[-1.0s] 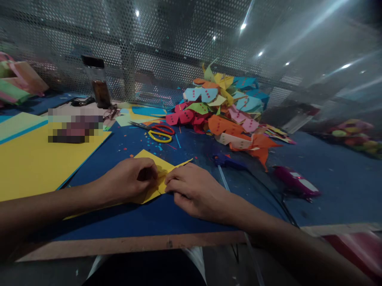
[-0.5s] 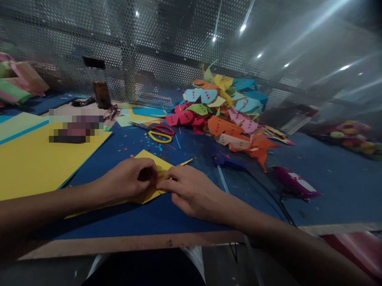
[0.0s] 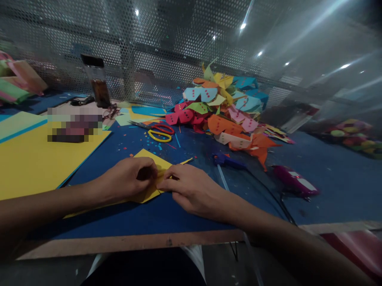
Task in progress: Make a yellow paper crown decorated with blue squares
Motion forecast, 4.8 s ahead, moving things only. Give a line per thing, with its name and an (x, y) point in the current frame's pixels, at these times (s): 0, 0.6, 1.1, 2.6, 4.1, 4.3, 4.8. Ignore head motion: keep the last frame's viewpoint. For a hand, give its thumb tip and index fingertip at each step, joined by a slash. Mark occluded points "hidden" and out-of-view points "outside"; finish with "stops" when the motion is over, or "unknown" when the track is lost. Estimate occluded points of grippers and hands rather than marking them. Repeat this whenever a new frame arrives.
right hand: (172, 188)/(159, 190) (177, 190)/(165, 194) (174, 189)/(159, 189) (167, 175)/(162, 173) (172, 171)/(172, 177) (173, 172)/(173, 177) (173, 176)/(171, 176)

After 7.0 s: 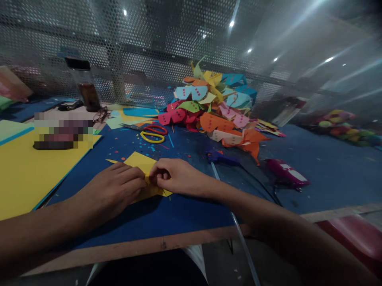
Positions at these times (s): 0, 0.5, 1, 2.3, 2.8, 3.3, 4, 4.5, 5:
left hand: (142, 185)/(144, 192) (143, 186)/(144, 191) (141, 184)/(143, 192) (141, 185)/(142, 195) (142, 186)/(145, 195) (138, 192)/(150, 196) stops

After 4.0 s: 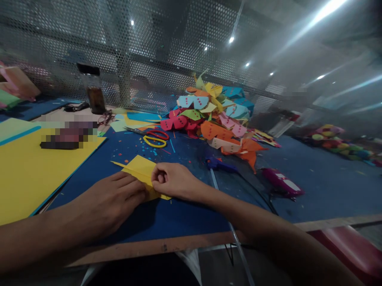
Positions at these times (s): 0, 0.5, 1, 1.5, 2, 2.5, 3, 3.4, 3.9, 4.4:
left hand: (138, 196)/(153, 197) (139, 196)/(151, 198) (138, 195)/(150, 199) (137, 196)/(149, 200) (138, 196)/(150, 200) (146, 203)/(158, 198) (148, 205)/(158, 198) (148, 208)/(157, 201) (148, 212)/(152, 210) (149, 214)/(153, 211)

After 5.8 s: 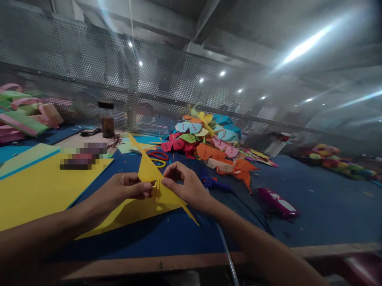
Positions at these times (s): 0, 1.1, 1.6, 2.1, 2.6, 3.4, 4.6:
small folded yellow paper with pointed tips: (158, 186) (155, 189) (154, 191) (153, 199) (156, 207) (152, 205) (150, 204)
left hand: (156, 186)/(153, 191) (160, 198)/(155, 202) (158, 194)/(154, 196) (158, 187)/(154, 193) unknown
right hand: (160, 179)/(165, 178) (158, 186)/(164, 184) (157, 186)/(163, 184) (152, 190)/(158, 189) (153, 183)/(161, 183) (157, 181)/(162, 182) (158, 182)/(160, 184)

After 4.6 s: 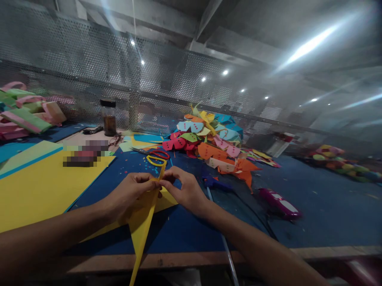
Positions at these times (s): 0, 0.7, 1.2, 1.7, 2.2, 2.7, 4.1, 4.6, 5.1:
small folded yellow paper with pointed tips: (150, 202) (151, 204) (151, 203) (152, 203) (149, 204) (151, 200) (157, 185) (155, 183) (151, 177)
left hand: (166, 183)/(157, 192) (159, 181)/(157, 186) (165, 185)/(157, 188) (166, 184)/(157, 188) (162, 181)/(155, 189) (164, 186)/(156, 192) (163, 198)/(154, 200) (166, 195)/(156, 196) (164, 183)/(156, 186)

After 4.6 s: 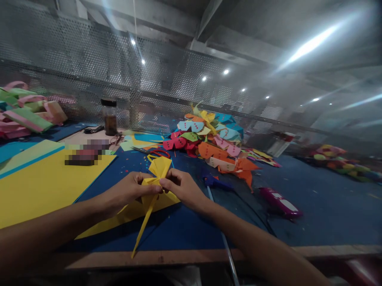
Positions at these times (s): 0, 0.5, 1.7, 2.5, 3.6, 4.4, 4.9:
small folded yellow paper with pointed tips: (156, 182) (152, 175) (150, 173) (151, 168) (154, 172) (154, 172) (160, 175)
left hand: (167, 194)/(157, 194) (165, 182)/(157, 185) (164, 174)/(157, 179) (163, 179)/(155, 184) (163, 184)/(157, 186) (166, 184)/(157, 189) (168, 191)/(159, 196)
right hand: (157, 180)/(163, 186) (162, 174)/(165, 178) (154, 194)/(154, 191) (152, 188)/(158, 187) (152, 191)/(157, 179) (153, 192)/(159, 179) (159, 176)/(167, 181)

